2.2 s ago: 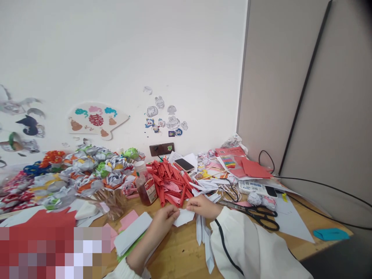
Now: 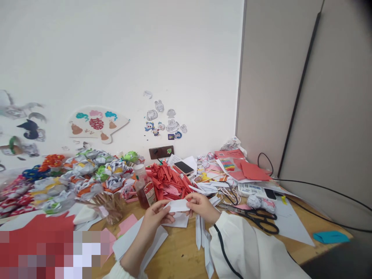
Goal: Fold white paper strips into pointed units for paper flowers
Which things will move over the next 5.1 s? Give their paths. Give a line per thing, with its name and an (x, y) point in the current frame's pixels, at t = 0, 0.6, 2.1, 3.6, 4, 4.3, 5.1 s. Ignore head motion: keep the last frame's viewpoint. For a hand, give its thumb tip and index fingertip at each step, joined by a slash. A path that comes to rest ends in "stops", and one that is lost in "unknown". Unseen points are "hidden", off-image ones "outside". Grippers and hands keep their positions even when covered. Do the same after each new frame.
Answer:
white folded paper strip: (178, 206) (180, 210) (180, 216) (181, 218) (181, 215) (181, 213) (178, 215)
left hand: (172, 206)/(171, 203) (174, 204)/(172, 208) (179, 213)/(177, 219) (182, 215)/(179, 221) (179, 211)/(176, 217) (177, 210)/(176, 215) (175, 213)/(174, 213)
right hand: (185, 204)/(183, 201) (186, 206)/(182, 205) (180, 215)/(181, 218) (181, 216)/(185, 224) (184, 209)/(183, 216) (185, 208)/(181, 211) (181, 215)/(177, 212)

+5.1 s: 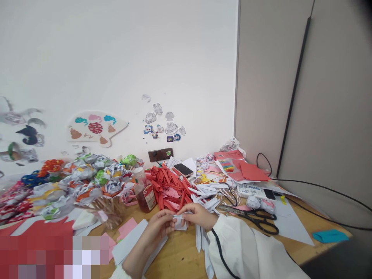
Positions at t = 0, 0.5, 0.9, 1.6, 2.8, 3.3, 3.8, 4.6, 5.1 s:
white folded paper strip: (178, 218) (180, 212) (179, 213) (179, 215) (180, 210) (180, 207) (189, 188) (196, 192) hidden
white paper strip: (181, 226) (181, 226) (181, 226) (181, 226) (181, 226) (181, 226) (181, 226) (178, 223) (177, 218)
thin stack of white paper strips: (181, 227) (181, 227) (181, 227) (181, 227) (181, 227) (181, 227) (181, 227) (178, 224) (177, 219)
left hand: (175, 216)/(174, 215) (177, 211)/(176, 217) (178, 212)/(175, 219) (177, 215)/(175, 222) (172, 211)/(168, 217) (171, 208)/(168, 216) (173, 217)/(172, 216) (173, 226)/(176, 225) unknown
right hand: (181, 218)/(177, 215) (182, 214)/(178, 208) (183, 212)/(181, 213) (184, 213)/(183, 216) (189, 207)/(191, 209) (191, 203)/(192, 207) (199, 190)/(198, 193) (202, 193)/(198, 194) (199, 196)/(195, 197)

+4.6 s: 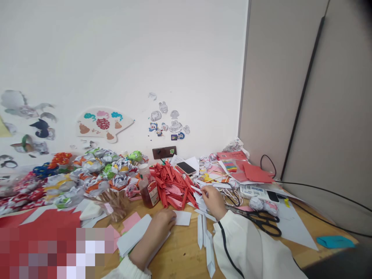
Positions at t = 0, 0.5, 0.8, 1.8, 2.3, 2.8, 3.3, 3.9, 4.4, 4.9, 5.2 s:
white paper strip: (182, 219) (181, 214) (180, 211) (182, 213) (173, 212) (176, 223) (176, 226) (179, 220) (179, 222) (180, 223) (183, 221)
thin stack of white paper strips: (182, 219) (181, 215) (180, 212) (183, 215) (188, 222) stops
right hand: (205, 192)/(201, 192) (202, 195)/(198, 195) (201, 196)/(196, 196) (200, 198)/(196, 199) (191, 207)/(185, 200) (187, 213)/(183, 213) (186, 215)/(185, 215) (185, 209)/(185, 204) (185, 207)/(186, 211) (185, 207)/(188, 210) (185, 207)/(189, 209)

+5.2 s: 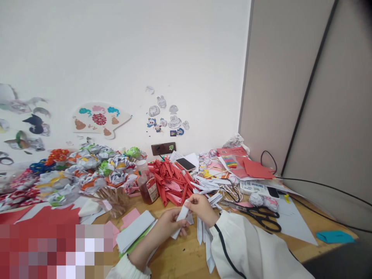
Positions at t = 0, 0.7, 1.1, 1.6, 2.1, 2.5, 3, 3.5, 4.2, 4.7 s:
white paper strip: (181, 218) (183, 211) (182, 205) (184, 207) (181, 213) (178, 217) (178, 219) (185, 222) (182, 222) (181, 224)
left hand: (190, 219)/(188, 220) (186, 225)/(189, 218) (186, 217)/(184, 216) (187, 220)/(185, 219) (183, 208)/(187, 215) (185, 211)/(186, 213) (182, 207)/(183, 208) (184, 208)/(183, 215) (182, 205)/(182, 209) (181, 207)/(180, 207)
right hand: (184, 203)/(188, 206) (188, 198)/(191, 201) (186, 205)/(184, 202) (193, 191)/(194, 196) (187, 200)/(188, 205) (185, 202)/(182, 205) (184, 202)/(183, 206) (186, 204)/(183, 205) (184, 207)/(179, 205) (183, 205)/(182, 207)

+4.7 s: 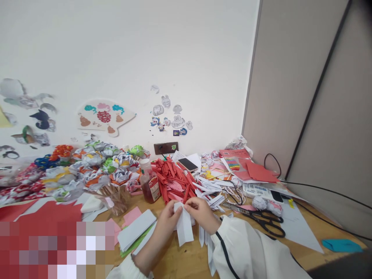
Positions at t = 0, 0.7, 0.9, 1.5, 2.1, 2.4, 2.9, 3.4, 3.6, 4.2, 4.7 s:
white paper strip: (184, 225) (185, 228) (184, 226) (182, 204) (183, 196) (184, 196) (184, 196) (183, 198) (183, 196) (181, 214) (181, 216)
left hand: (184, 207)/(183, 207) (183, 207)/(183, 212) (182, 206)/(182, 210) (176, 200)/(174, 204) (182, 204)/(179, 211) (183, 204)/(180, 211) (186, 207)/(181, 212) (187, 208)/(183, 214) (187, 207)/(184, 214) (185, 206)/(186, 208) (185, 208)/(185, 209)
right hand: (185, 206)/(184, 207) (186, 209)/(186, 212) (187, 207)/(186, 211) (188, 206)/(186, 204) (182, 213)/(182, 212) (185, 208)/(185, 208) (187, 207)/(185, 204) (186, 210)/(184, 205) (187, 205)/(187, 199) (188, 199)/(188, 204) (187, 200)/(185, 207)

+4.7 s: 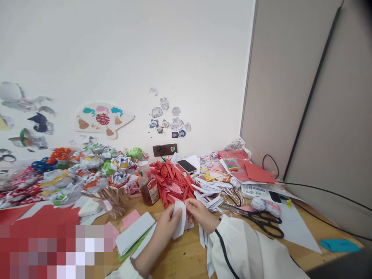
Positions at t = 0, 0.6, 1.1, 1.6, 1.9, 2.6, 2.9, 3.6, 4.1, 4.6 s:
white paper strip: (180, 219) (177, 218) (180, 222) (179, 219) (180, 220) (180, 220) (179, 221) (186, 226) (184, 230) (187, 225)
right hand: (186, 202)/(183, 209) (185, 205)/(182, 211) (183, 211)/(183, 210) (186, 206)/(183, 209) (184, 208)/(184, 209) (184, 206)/(186, 210) (182, 210)/(183, 209) (184, 209)/(183, 210) (183, 210)/(183, 212) (185, 206)/(182, 205)

